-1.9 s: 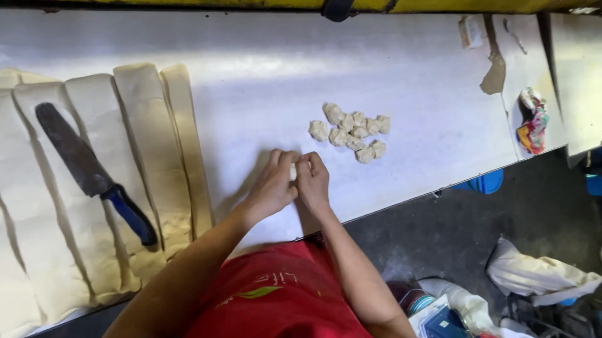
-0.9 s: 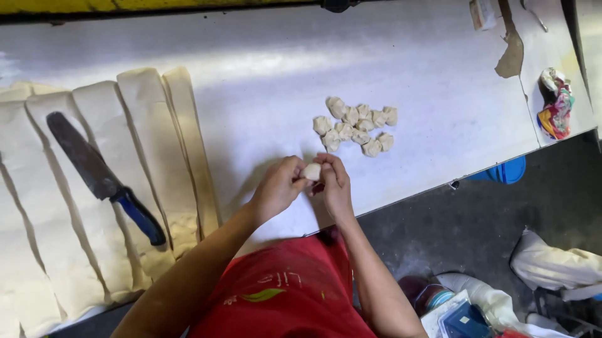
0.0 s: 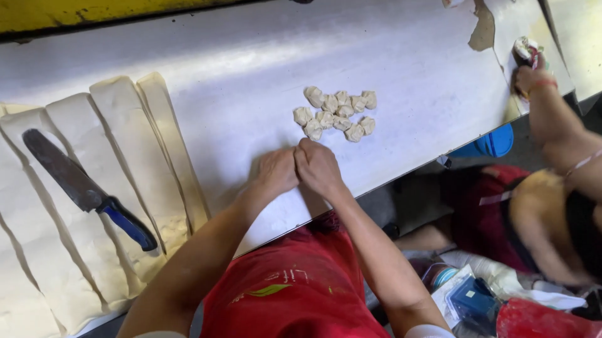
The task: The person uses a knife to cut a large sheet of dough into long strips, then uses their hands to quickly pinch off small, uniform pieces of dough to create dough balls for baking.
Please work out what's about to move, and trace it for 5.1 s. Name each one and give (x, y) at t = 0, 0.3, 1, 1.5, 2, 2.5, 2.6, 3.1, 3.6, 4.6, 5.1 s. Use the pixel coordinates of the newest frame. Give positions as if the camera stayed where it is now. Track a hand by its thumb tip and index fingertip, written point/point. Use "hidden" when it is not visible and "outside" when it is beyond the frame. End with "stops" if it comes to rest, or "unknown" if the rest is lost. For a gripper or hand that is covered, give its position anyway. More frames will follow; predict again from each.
short dough roll: (295, 161) (271, 99) (338, 55) hidden hidden hidden hidden hidden hidden hidden hidden
round dough ball: hidden hidden hidden (336, 85) (339, 127) (321, 165) (319, 170) (318, 191) (303, 190) (389, 106) hidden
left hand: (301, 171)/(296, 164) (278, 94)/(269, 111) (352, 64)/(342, 47) (342, 92)/(328, 75) (297, 143)/(300, 130) (310, 173)/(313, 159) (310, 177)/(312, 161) (310, 199)/(316, 177) (297, 192)/(301, 172) (376, 137)/(357, 95) (299, 196)/(295, 202)
right hand: (299, 149)/(300, 157) (308, 191)/(305, 189) (330, 121)/(338, 104) (337, 128)/(345, 116) (333, 144)/(336, 134) (330, 168)/(332, 158) (331, 174)/(332, 165) (329, 192)/(332, 185) (318, 191)/(318, 181) (358, 206)/(357, 206) (403, 217)/(409, 226)

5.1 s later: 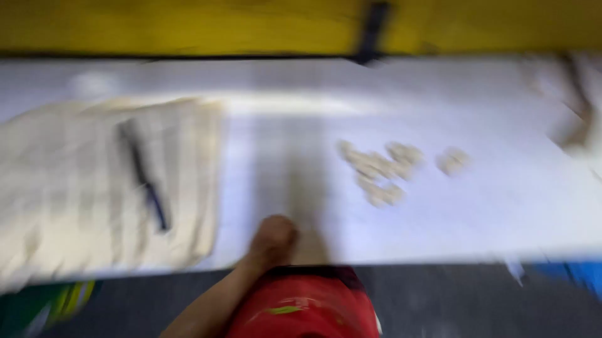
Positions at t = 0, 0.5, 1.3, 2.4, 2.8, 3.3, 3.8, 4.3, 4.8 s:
long thick dough strip: (186, 178) (186, 178) (186, 178) (225, 177) (209, 192) (233, 187) (237, 256) (275, 191) (297, 185)
thin tapered dough strip: hidden hidden hidden hidden hidden hidden hidden (273, 240) (222, 212)
left hand: (295, 237)/(289, 241) (293, 230)/(286, 236) (240, 276)/(244, 275) (167, 270)/(175, 273) (98, 149)/(103, 139) (223, 126)/(222, 113) (179, 242)/(195, 248) (149, 202)/(165, 177) (276, 230)/(269, 210)
right hand: (415, 303)/(420, 317) (351, 277)/(359, 283) (152, 236)/(142, 228) (160, 114)/(153, 96) (190, 132)/(181, 123) (190, 205)/(222, 177) (186, 226)/(177, 210) (335, 248)/(326, 213) (304, 219)/(312, 208)

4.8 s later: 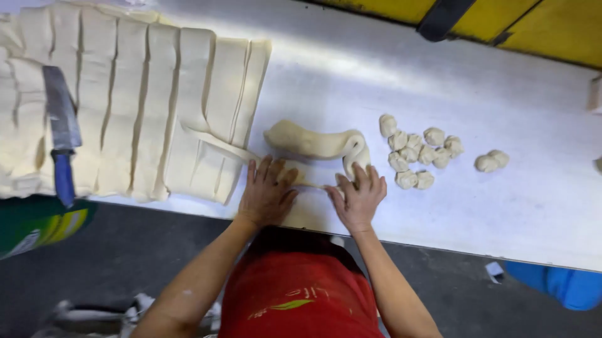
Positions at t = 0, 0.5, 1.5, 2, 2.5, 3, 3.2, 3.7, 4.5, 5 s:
long thick dough strip: (325, 146) (320, 133) (346, 172) (354, 162) (348, 156) (365, 156) (350, 143) (281, 139) (272, 135) (260, 148)
thin tapered dough strip: (243, 155) (224, 138) (227, 146) stops
left hand: (297, 187)/(296, 164) (268, 196)/(268, 193) (314, 159)/(317, 133) (332, 120)/(320, 93) (341, 84)/(337, 55) (317, 134)/(328, 93) (359, 201)/(379, 162) (294, 187)/(303, 152) (339, 166)/(341, 139) (295, 198)/(293, 184)
right hand: (328, 182)/(339, 173) (316, 202)/(325, 205) (310, 184)/(329, 160) (323, 154)/(334, 130) (327, 155)/(337, 139) (359, 196)/(380, 168) (393, 214)/(417, 189) (329, 206)/(343, 184) (342, 173)/(356, 156) (324, 195)/(337, 176)

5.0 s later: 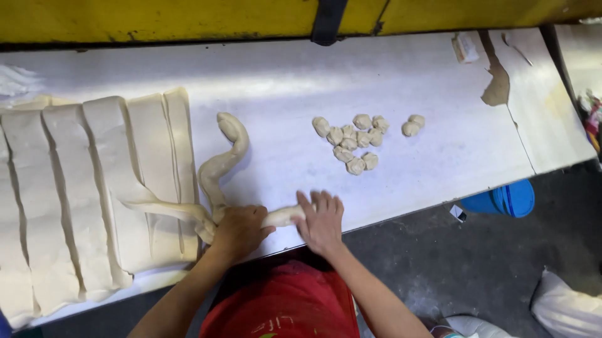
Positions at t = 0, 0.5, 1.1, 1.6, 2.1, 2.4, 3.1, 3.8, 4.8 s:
long thick dough strip: (216, 195) (216, 202) (218, 201) (215, 194) (211, 188) (209, 190) (209, 181) (206, 164) (206, 168)
small dough ball: hidden hidden hidden (312, 259) (333, 166) (333, 166) hidden hidden hidden
left hand: (269, 227)/(261, 215) (292, 231)/(287, 194) (307, 232)/(309, 204) (311, 191)/(309, 192) (296, 211)/(294, 197) (311, 205)/(308, 195) (285, 211)/(285, 192) (282, 185)/(282, 170) (302, 184)/(290, 171)
right hand: (294, 212)/(299, 190) (323, 226)/(337, 196) (318, 202)/(313, 211) (306, 262)/(301, 258) (305, 189)/(303, 195) (314, 178)/(315, 191) (289, 186)/(289, 192) (259, 257)/(258, 252) (267, 276)/(256, 268)

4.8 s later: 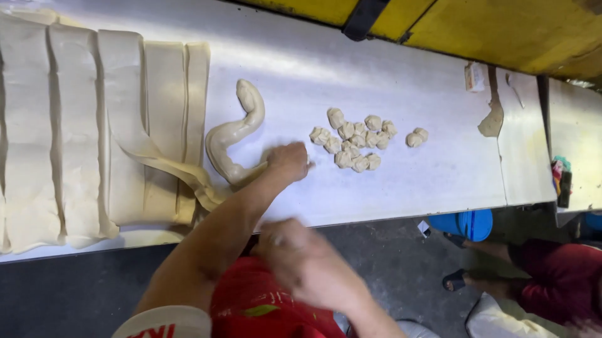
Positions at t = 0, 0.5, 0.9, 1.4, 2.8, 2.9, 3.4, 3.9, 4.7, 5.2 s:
long thick dough strip: (219, 136) (226, 140) (229, 137) (228, 132) (278, 169) (278, 171) (275, 169) (269, 166) (265, 166) (263, 157)
small dough ball: hidden hidden (295, 233) (354, 140) hidden hidden hidden hidden hidden hidden
left hand: (312, 172)/(301, 157) (288, 185)/(291, 162) (302, 155)/(294, 157) (273, 182)/(276, 163) (323, 208)/(322, 191) (329, 209)/(336, 184) (332, 203)/(340, 179) (336, 200)/(340, 171) (325, 173)/(321, 173) (304, 192)/(309, 168)
right hand: (283, 252)/(272, 243) (294, 158)/(291, 168) (289, 214)/(289, 213) (280, 157)/(276, 167) (336, 207)/(354, 184) (338, 204)/(350, 188) (342, 181)/(335, 186) (382, 208)/(385, 208) (315, 219)/(310, 220) (315, 163)/(309, 170)

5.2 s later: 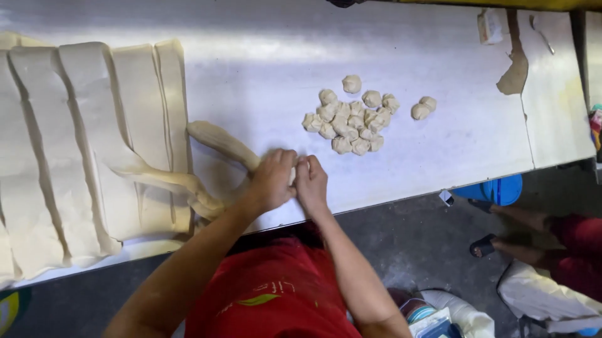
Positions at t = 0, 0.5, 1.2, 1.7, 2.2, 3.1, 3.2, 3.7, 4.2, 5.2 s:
long thick dough strip: (246, 157) (245, 159) (241, 157) (242, 152) (285, 183) (271, 178) (277, 179) (277, 176) (272, 173) (272, 173)
small dough ball: hidden hidden hidden hidden hidden (337, 175) (358, 142) hidden hidden hidden
left hand: (295, 188)/(297, 162) (303, 180)/(307, 147) (295, 154)/(291, 156) (257, 163)/(240, 143) (314, 190)/(313, 166) (325, 185)/(324, 163) (312, 185)/(310, 161) (317, 178)/(313, 173) (291, 181)/(289, 166) (274, 187)/(272, 161)
right hand: (302, 156)/(298, 163) (319, 169)/(336, 158) (291, 203)/(294, 213) (273, 172)/(279, 151) (325, 186)/(331, 173) (322, 191)/(335, 172) (356, 155)/(365, 141) (325, 159)/(321, 167) (314, 152)/(315, 148) (283, 156)/(279, 163)

